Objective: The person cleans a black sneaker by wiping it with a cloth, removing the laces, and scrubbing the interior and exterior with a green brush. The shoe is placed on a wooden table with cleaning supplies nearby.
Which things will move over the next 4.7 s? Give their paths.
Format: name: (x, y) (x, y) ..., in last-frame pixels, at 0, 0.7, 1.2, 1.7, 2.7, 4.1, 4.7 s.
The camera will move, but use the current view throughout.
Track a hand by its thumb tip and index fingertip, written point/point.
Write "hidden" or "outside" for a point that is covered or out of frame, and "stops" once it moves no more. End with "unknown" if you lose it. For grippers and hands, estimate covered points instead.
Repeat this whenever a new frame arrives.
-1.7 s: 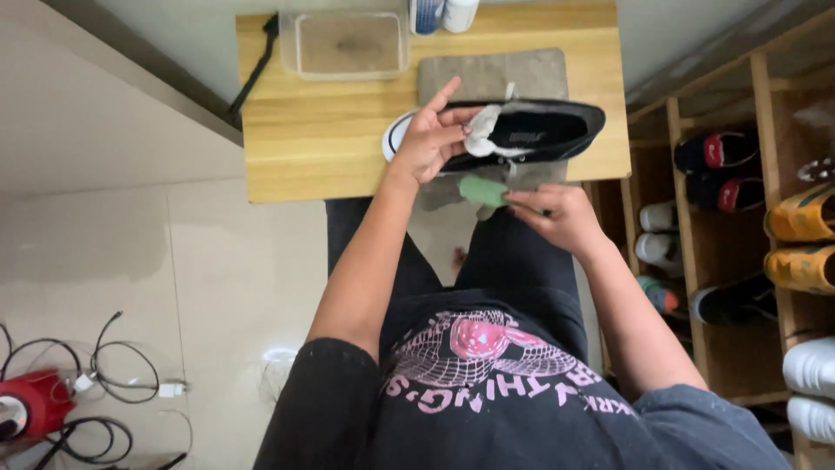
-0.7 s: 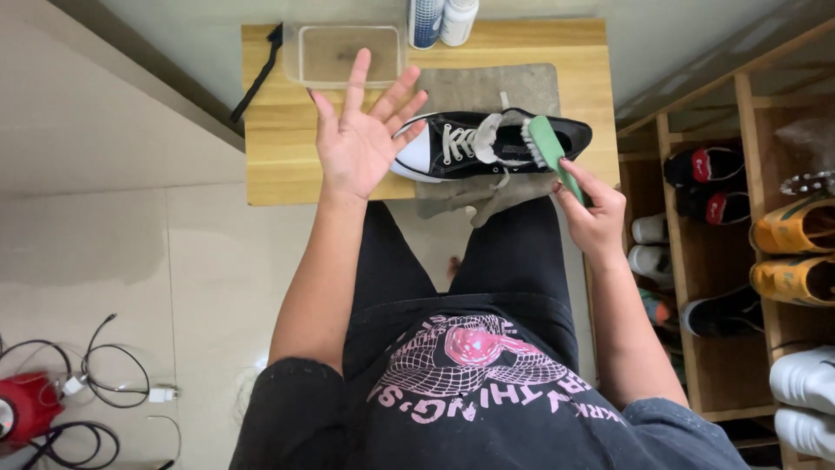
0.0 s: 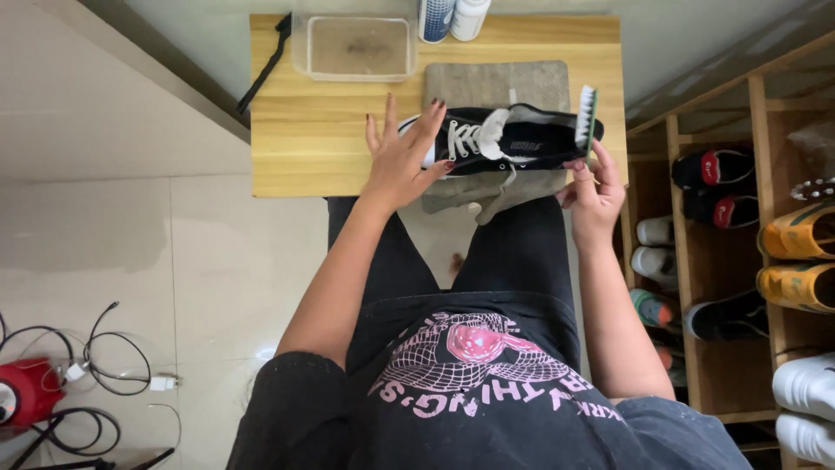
black sneaker with white toe cap: (498, 138) (495, 140) (476, 116) (465, 98) stops
green scrub brush: (586, 128) (623, 98) (606, 62) (530, 133) (525, 133) (517, 144) (533, 130)
left hand: (457, 164)/(445, 105) (394, 142)/(375, 124) (404, 140)/(382, 126) (404, 148)/(370, 122) (416, 143)/(390, 128) stops
right hand: (582, 161)/(595, 139) (609, 136)/(625, 115) (592, 111)/(606, 87) (535, 157)/(536, 142) (541, 157)/(533, 150) (526, 163)/(523, 164) (543, 157)/(537, 147)

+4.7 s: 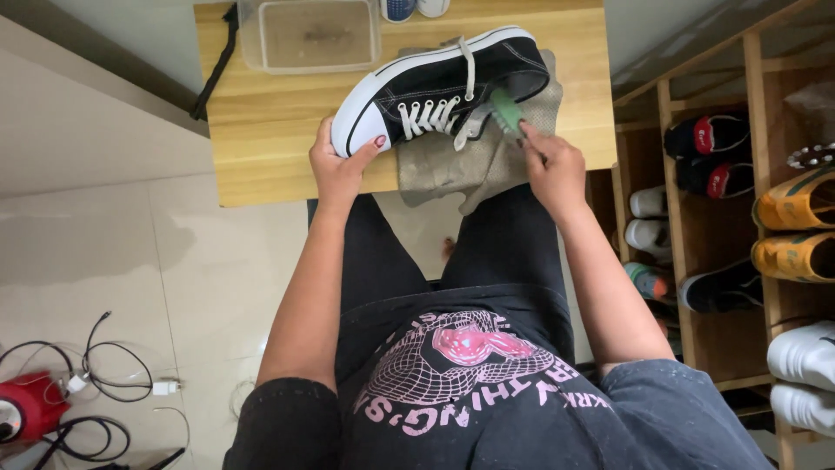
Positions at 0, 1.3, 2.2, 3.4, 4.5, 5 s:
green scrub brush: (511, 117) (490, 138) (489, 139) (481, 146) (539, 100) (489, 139)
right hand: (524, 146)/(517, 136) (503, 171)/(494, 155) (504, 167)/(496, 151) (495, 173)/(483, 161) (553, 140)/(546, 118) (506, 172)/(496, 167)

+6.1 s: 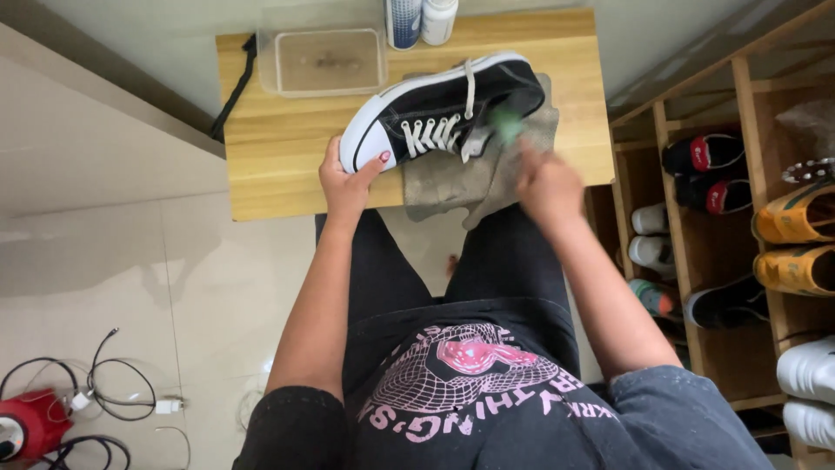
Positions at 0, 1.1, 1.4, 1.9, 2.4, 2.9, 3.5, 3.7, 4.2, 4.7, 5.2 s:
black sneaker with white toe cap: (441, 110) (425, 114) (424, 112) (437, 106) (484, 132) stops
green scrub brush: (510, 132) (458, 195) (528, 171) (531, 69) (571, 132) (480, 192) (480, 180) (470, 184) (494, 170) (492, 174) (462, 206)
left hand: (392, 155)/(367, 143) (457, 9)/outside (460, 43)/(449, 14) (494, 33)/outside (547, 63)/(546, 33) (529, 63)/(529, 29) (448, 132)/(451, 126) (450, 130)/(450, 135) (447, 128)/(443, 145) stops
right hand: (524, 166)/(516, 145) (482, 216)/(466, 195) (547, 196)/(541, 171) (546, 104)/(551, 103) (560, 158)/(571, 178) (496, 219)/(493, 189) (501, 209)/(488, 178) (488, 217)/(474, 186) (509, 195)/(499, 167) (513, 208)/(500, 178) (484, 232)/(466, 208)

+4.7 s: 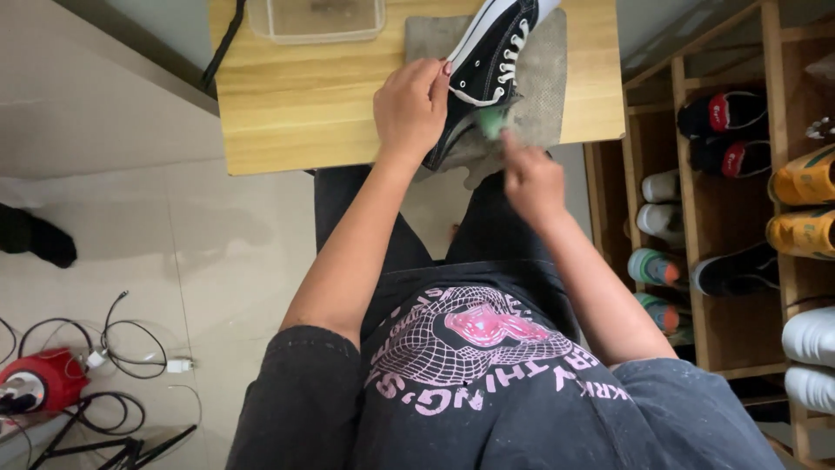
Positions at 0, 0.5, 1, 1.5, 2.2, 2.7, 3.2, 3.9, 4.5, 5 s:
green scrub brush: (494, 127) (462, 160) (466, 147) (490, 124) (475, 127) (489, 119) (482, 130) (491, 121) (478, 128) (494, 122)
left hand: (442, 69)/(441, 89) (443, 69)/(438, 88) (442, 67)/(436, 92) (439, 73)/(444, 92) (442, 70)/(445, 86) (439, 65)/(444, 79) (440, 64)/(438, 92) (441, 69)/(442, 91) (439, 70)/(443, 85) (452, 76)/(449, 70)
right hand: (516, 164)/(502, 131) (484, 189)/(466, 163) (494, 182)/(474, 147) (505, 161)/(494, 127) (495, 172)/(478, 134) (506, 157)/(495, 125) (505, 174)/(489, 135) (507, 159)/(495, 122) (501, 169)/(483, 132) (508, 158)/(498, 125)

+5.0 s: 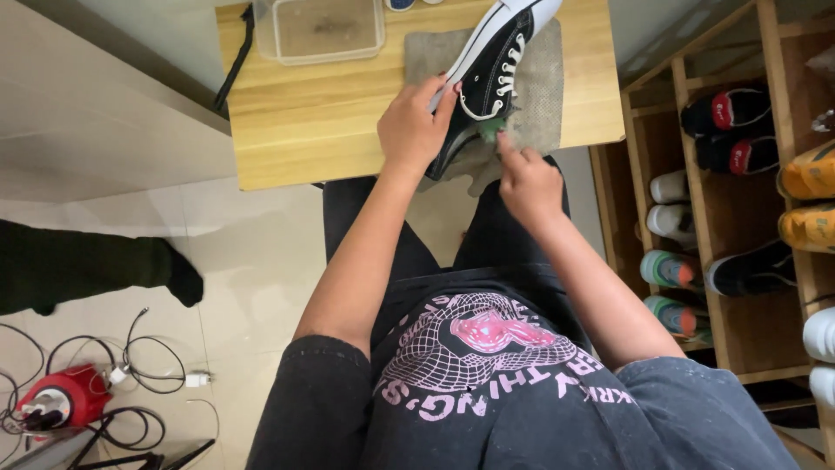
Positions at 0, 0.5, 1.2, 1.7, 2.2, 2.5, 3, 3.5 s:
green scrub brush: (494, 131) (488, 134) (491, 135) (459, 153) (482, 137) (479, 134) (476, 139) (496, 128)
right hand: (510, 165)/(499, 133) (512, 174)/(494, 137) (511, 170)/(495, 136) (484, 186)/(465, 156) (491, 163)/(483, 141) (502, 170)/(485, 133) (501, 176)/(481, 142) (513, 160)/(502, 133)

